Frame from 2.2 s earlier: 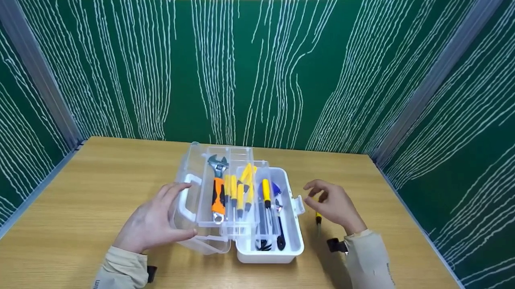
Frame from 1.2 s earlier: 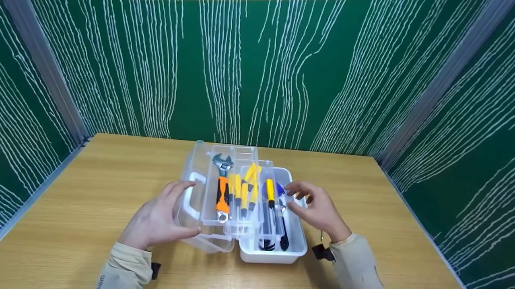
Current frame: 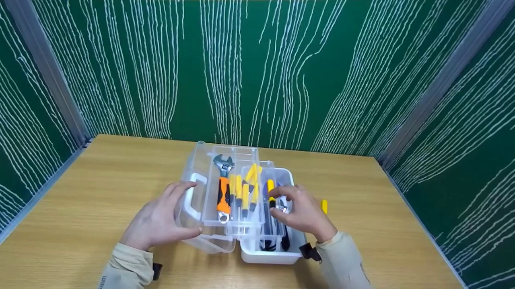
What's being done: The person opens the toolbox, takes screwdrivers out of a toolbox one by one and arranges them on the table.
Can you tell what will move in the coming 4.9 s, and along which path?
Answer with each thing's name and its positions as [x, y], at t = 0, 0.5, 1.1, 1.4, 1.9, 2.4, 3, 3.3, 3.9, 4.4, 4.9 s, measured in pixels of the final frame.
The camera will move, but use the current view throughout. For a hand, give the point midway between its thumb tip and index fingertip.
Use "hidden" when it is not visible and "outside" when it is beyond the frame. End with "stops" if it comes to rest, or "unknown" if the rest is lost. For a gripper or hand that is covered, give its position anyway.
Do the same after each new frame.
right hand: [279, 202] [277, 204] [275, 204] [273, 203] [270, 203] [269, 203] [270, 205] [270, 206] stops

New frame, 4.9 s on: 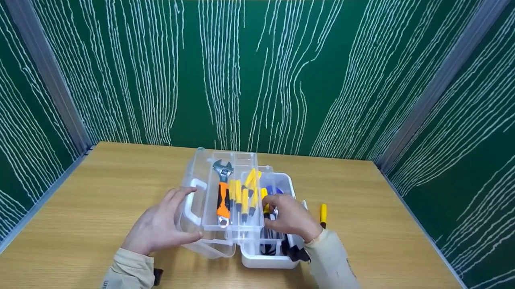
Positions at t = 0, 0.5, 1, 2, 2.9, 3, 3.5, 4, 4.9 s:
yellow-handled flathead screwdriver: [266, 207] [266, 207] [267, 204] [278, 198] [292, 195] [294, 195] [298, 193] [307, 191] [321, 192]
right hand: [270, 213] [269, 214] [271, 211] [282, 204] [298, 198] [300, 197] [305, 196] [313, 194] [327, 194]

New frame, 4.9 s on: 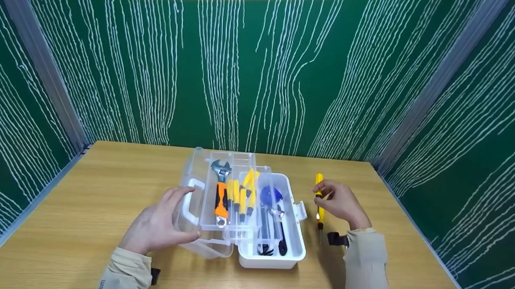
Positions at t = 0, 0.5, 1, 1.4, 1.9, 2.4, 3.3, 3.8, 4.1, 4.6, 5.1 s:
yellow-handled flathead screwdriver: [319, 193] [321, 198] [325, 204] [329, 210] [330, 215] [330, 218] stops
right hand: [325, 194] [328, 197] [331, 204] [335, 212] [335, 219] [336, 222] [335, 224] [334, 223] [336, 219] [335, 200] [325, 177]

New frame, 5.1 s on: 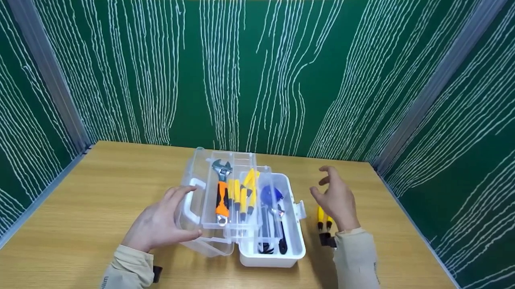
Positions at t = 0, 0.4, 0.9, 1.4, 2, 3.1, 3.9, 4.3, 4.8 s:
right hand: [325, 177] [301, 180] [291, 185] [282, 190] [276, 192] [264, 209] [265, 212] stops

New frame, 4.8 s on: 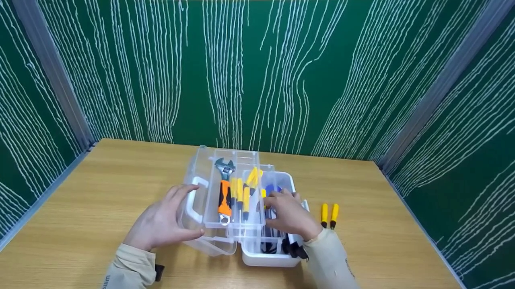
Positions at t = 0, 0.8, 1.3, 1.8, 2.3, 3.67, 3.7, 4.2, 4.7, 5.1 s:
yellow-handled thin screwdriver: [264, 203] [267, 204] [268, 204] [271, 204] [278, 197] [308, 192] [310, 192] [320, 194] [325, 198] [324, 205]
right hand: [269, 213] [274, 209] [276, 209] [279, 207] [285, 201] [318, 196] [319, 196] [328, 197] [332, 201] [330, 208]

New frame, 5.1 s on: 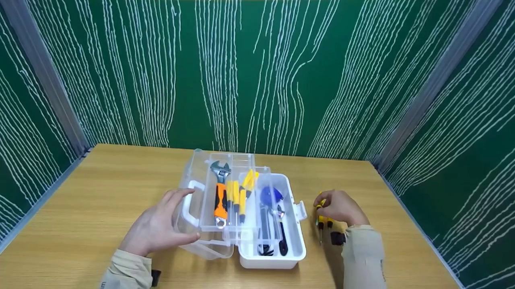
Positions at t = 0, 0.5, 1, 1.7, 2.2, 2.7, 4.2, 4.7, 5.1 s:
yellow-handled thin screwdriver: [319, 206] [315, 211] [313, 216] [311, 223] [311, 224] [308, 220] stops
right hand: [326, 208] [321, 213] [320, 218] [317, 220] [318, 219] [321, 206] [311, 181] [305, 183] [298, 185]

